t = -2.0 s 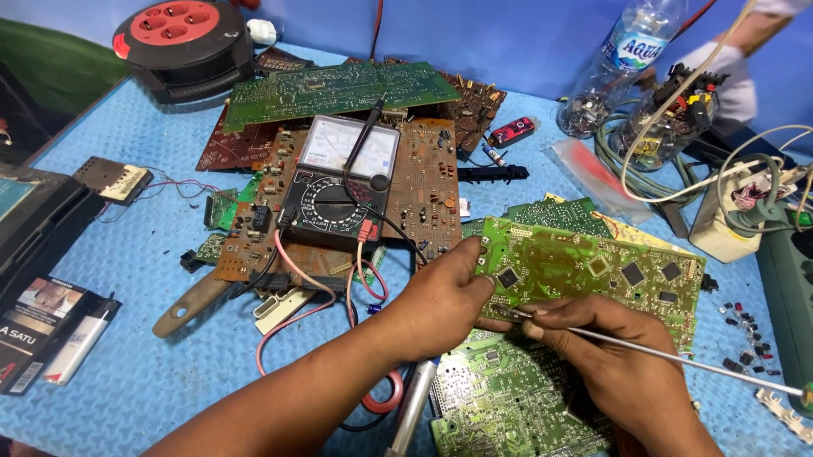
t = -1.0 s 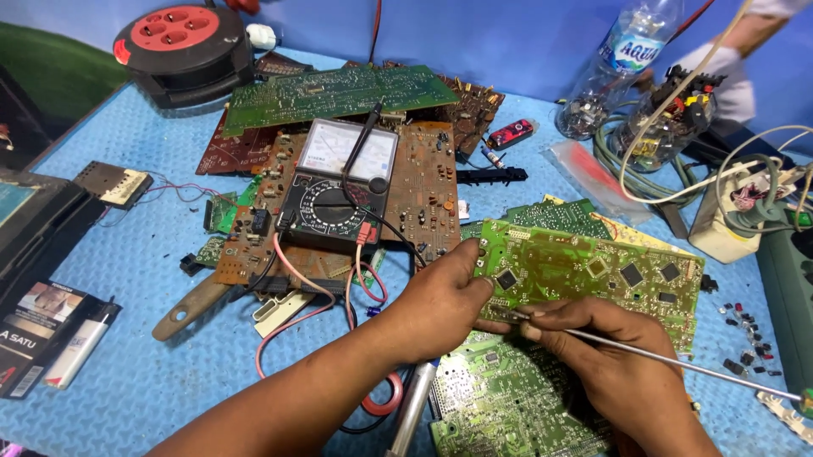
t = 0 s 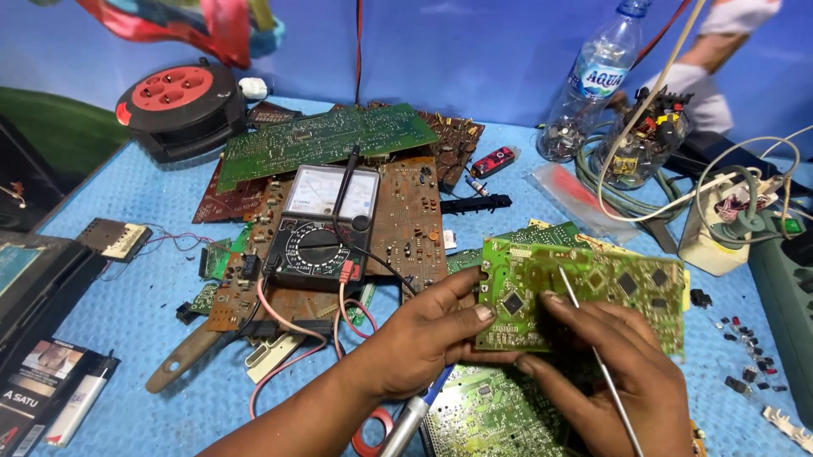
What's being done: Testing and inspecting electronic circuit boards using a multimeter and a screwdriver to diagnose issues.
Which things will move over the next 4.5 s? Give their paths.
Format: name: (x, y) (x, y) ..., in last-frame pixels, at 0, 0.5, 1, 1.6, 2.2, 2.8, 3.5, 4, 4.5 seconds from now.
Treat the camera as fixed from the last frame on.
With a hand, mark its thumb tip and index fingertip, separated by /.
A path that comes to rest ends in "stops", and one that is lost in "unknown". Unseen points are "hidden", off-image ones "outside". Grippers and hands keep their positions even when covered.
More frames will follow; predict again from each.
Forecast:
long screwdriver with green handle: (616, 400) (614, 407) (615, 411) (655, 439) (675, 425) (668, 416) (679, 407) (680, 401) (678, 399)
left hand: (487, 312)/(505, 275) (483, 309)/(489, 278) (482, 310)/(486, 279) (484, 310)/(478, 275) (483, 308)/(476, 273) (484, 309)/(481, 273) (485, 312)/(484, 277) (486, 310)/(490, 276) (484, 311)/(496, 278)
right hand: (526, 365)/(554, 296) (526, 371)/(554, 306) (524, 370)/(551, 310) (581, 351)/(574, 299) (523, 368)/(515, 351) (521, 367)/(519, 355) (523, 369)/(521, 358) (524, 364)/(522, 350) (522, 373)/(521, 364)

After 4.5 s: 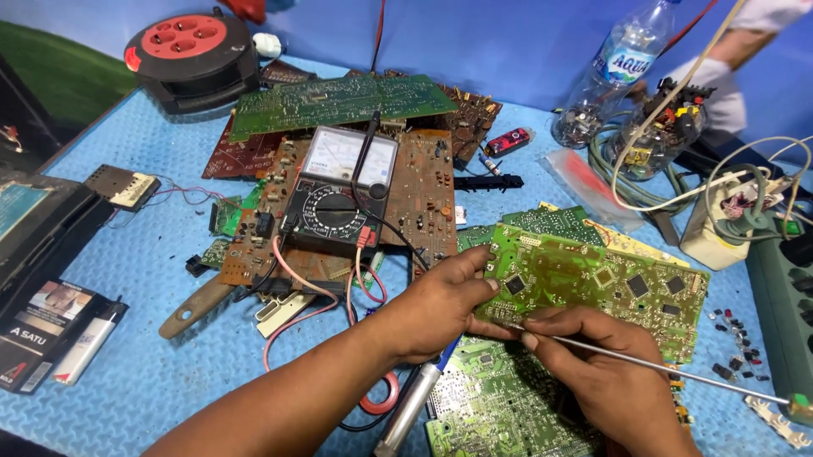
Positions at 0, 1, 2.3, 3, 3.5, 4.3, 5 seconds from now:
long screwdriver with green handle: (680, 373) (683, 370) (682, 373) (679, 375) (681, 371) (676, 390) (674, 392)
left hand: (498, 282)/(509, 252) (500, 282)/(491, 251) (501, 282)/(492, 252) (500, 282)/(493, 252) (499, 283)/(505, 255) (500, 284)/(491, 251) (502, 287)/(520, 262)

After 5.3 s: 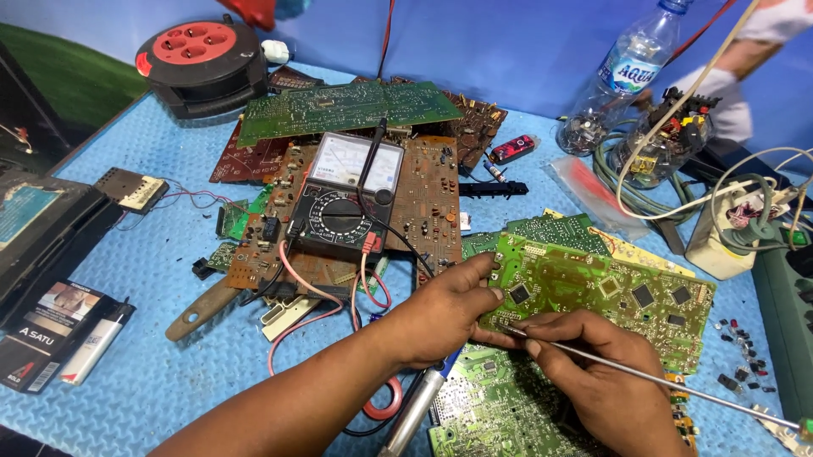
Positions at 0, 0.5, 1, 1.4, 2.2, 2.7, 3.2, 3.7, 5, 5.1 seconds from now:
light green circuit board with black chips: (596, 300) (595, 299) (595, 298) (594, 297) (596, 298) (597, 299) (595, 299) (600, 295) (593, 283) (593, 282)
long screwdriver with green handle: (678, 387) (678, 384) (684, 376) (683, 378) (685, 376) (684, 382) (682, 377) (716, 393) (686, 373) (687, 373)
left hand: (503, 290)/(502, 255) (503, 290)/(521, 267) (504, 292)/(522, 271) (504, 292)/(524, 274) (504, 290)/(509, 257) (503, 289)/(496, 256) (503, 289)/(494, 256) (505, 284)/(501, 254) (505, 282)/(513, 255) (506, 282)/(511, 255)
right hand: (532, 346)/(529, 339) (530, 344)/(530, 332) (532, 343)/(531, 337) (531, 342)/(529, 331) (535, 341)/(533, 330) (533, 345)/(531, 335) (533, 341)/(530, 329) (581, 330)/(568, 307) (585, 351)/(674, 259) (585, 351)/(676, 261)

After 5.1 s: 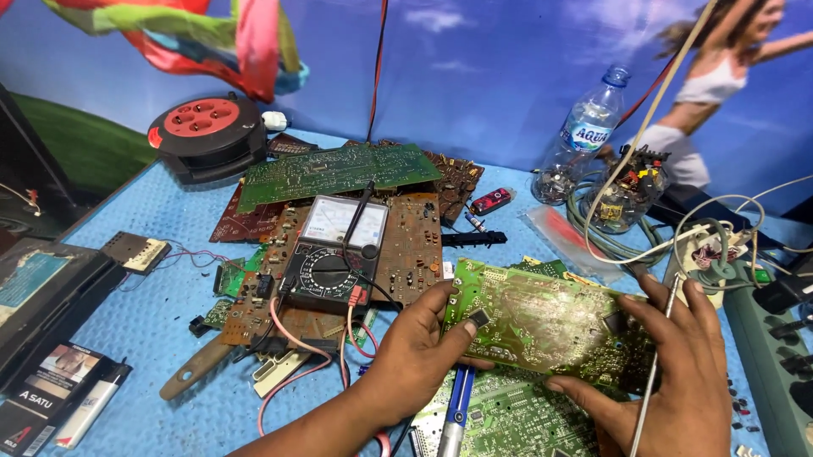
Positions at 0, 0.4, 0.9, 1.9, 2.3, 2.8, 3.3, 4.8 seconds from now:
light green circuit board with black chips: (554, 322) (554, 323) (553, 318) (542, 320) (543, 322) (545, 322) (560, 333) (580, 346)
long screwdriver with green handle: (644, 406) (645, 407) (644, 409) outside outside (753, 450) (650, 417) (606, 426)
left hand: (475, 325)/(480, 299) (477, 327)/(478, 287) (464, 314)/(441, 269) (446, 310)/(427, 271) (449, 310)/(444, 276) (453, 308)/(439, 272) (482, 336)/(489, 297) (491, 366)/(498, 343)
right hand: (555, 388)/(624, 300) (556, 387)/(623, 300) (554, 380)/(642, 295) (679, 343)/(688, 304) (678, 343)/(686, 305) (676, 343)/(687, 303) (553, 402)/(627, 297) (539, 403)/(578, 322)

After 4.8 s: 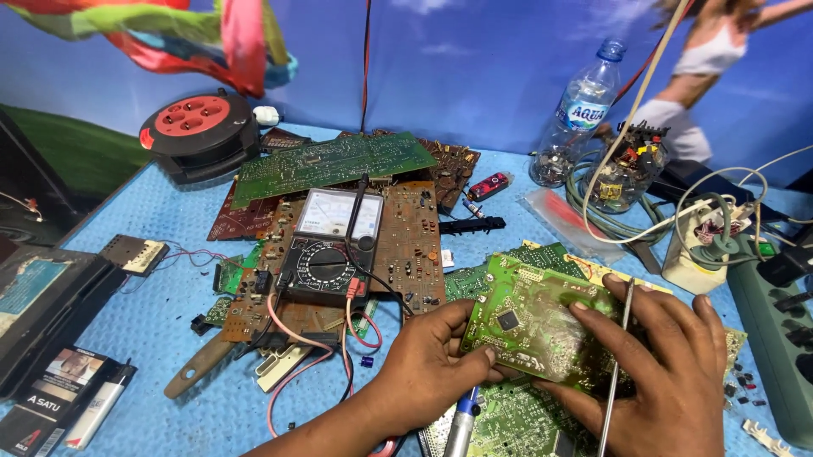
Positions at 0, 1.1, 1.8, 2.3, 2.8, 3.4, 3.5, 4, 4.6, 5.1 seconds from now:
light green circuit board with black chips: (582, 328) (585, 333) (575, 315) (575, 318) (568, 319) stops
long screwdriver with green handle: (610, 406) (613, 414) (682, 412) (686, 406) (665, 410) (658, 401) (658, 402) (654, 394) (702, 389) (653, 262)
left hand: (493, 352)/(499, 328) (491, 358)/(499, 324) (490, 334)/(504, 305) (486, 329)/(502, 303) (483, 327)/(500, 308) (483, 327)/(495, 306) (483, 327)/(495, 305) (483, 327)/(490, 304) (479, 323)/(462, 290) (482, 324)/(462, 293)
right hand: (542, 386)/(578, 304) (547, 395)/(583, 306) (642, 348)/(713, 294) (547, 367)/(542, 343) (536, 359)/(540, 355) (527, 363)/(531, 358) (526, 362)/(531, 359) (522, 360)/(525, 353) (561, 341)/(545, 318) (534, 306)/(520, 313)

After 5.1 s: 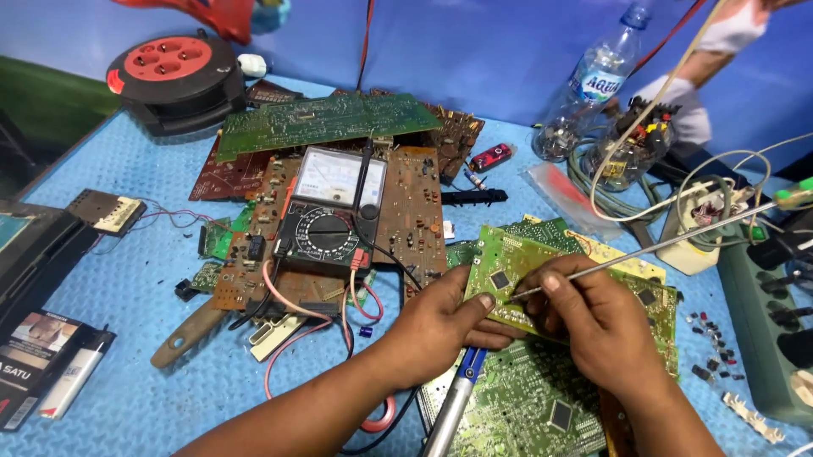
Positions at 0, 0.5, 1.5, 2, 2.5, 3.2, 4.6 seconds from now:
long screwdriver with green handle: (673, 239) (665, 257) (662, 256) (662, 250) (655, 243) (658, 245) (662, 256)
left hand: (491, 295)/(465, 264) (492, 294)/(467, 262) (491, 293)/(490, 279) (492, 292)/(485, 294) (491, 294)/(491, 280) (491, 296)/(464, 264) (493, 295)/(491, 293)
right hand: (546, 279)/(529, 286) (531, 296)/(516, 300) stops

